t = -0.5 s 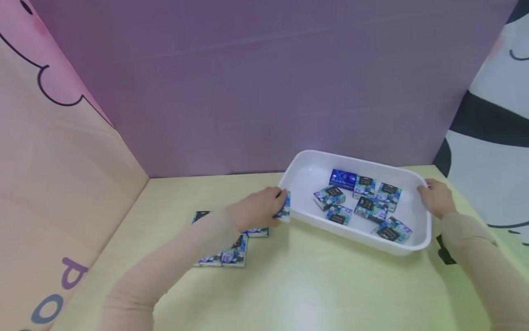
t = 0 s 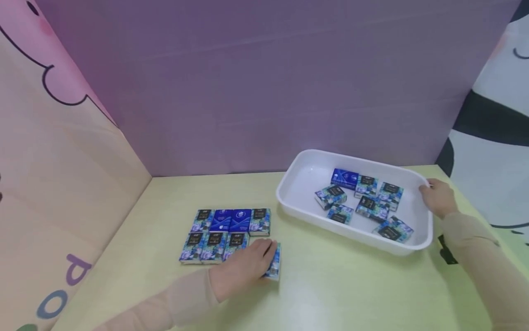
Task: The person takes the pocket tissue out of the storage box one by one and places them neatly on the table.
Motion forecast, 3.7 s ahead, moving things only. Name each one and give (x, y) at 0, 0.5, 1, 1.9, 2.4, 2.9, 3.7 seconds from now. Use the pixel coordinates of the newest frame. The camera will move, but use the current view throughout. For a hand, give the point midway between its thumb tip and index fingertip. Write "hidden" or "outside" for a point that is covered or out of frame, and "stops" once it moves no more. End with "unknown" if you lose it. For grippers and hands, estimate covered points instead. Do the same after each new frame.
blue floral tissue pack: (269, 260) (264, 269) (261, 258) (258, 251) stops
left hand: (274, 260) (267, 268) (261, 258) (260, 250) (273, 236) (309, 205) (332, 200)

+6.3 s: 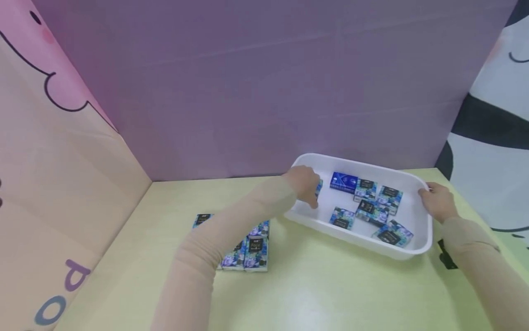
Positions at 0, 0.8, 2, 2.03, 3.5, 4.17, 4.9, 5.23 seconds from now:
blue floral tissue pack: (315, 188) (290, 257) (288, 272) (288, 272) (280, 254) stops
left hand: (314, 200) (291, 254) (286, 274) (286, 274) (281, 256) (279, 256) (299, 242) (331, 221)

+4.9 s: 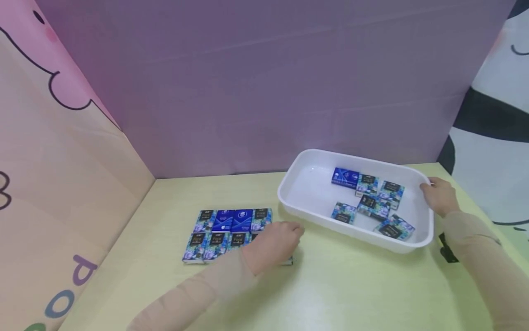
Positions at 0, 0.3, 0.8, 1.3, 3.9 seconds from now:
left hand: (301, 237) (333, 217) (350, 217) unknown

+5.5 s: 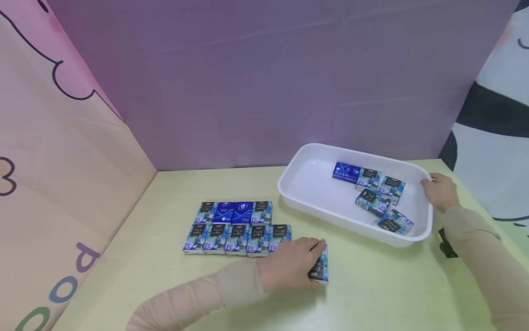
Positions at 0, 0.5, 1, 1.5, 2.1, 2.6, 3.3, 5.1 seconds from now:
blue floral tissue pack: (318, 264) (312, 272) (312, 275) (310, 266) (308, 246) (305, 239) (303, 240) (306, 245)
left hand: (324, 263) (317, 269) (319, 273) (318, 267) (311, 247) (308, 240) (305, 239) (397, 226)

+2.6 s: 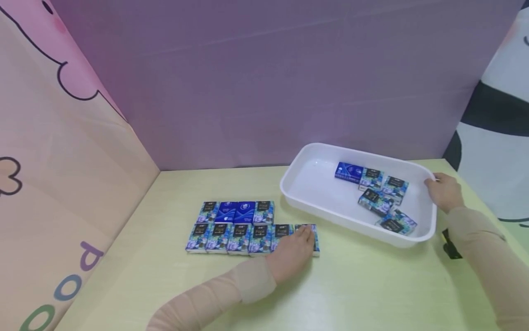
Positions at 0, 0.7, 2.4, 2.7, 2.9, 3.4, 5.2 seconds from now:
blue floral tissue pack: (398, 222) (398, 222) (398, 222) (400, 225) (401, 225) (401, 225) (369, 196)
left hand: (310, 240) (307, 239) (400, 227) (407, 230) (407, 229) (405, 225) (371, 201)

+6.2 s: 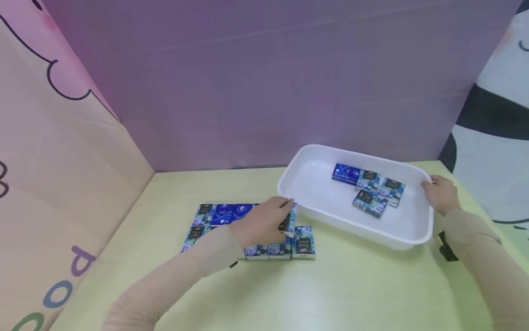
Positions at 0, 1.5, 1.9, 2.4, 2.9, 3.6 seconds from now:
blue floral tissue pack: (287, 219) (183, 281) (186, 279) (188, 273) stops
left hand: (291, 217) (187, 279) (190, 281) (188, 275) stops

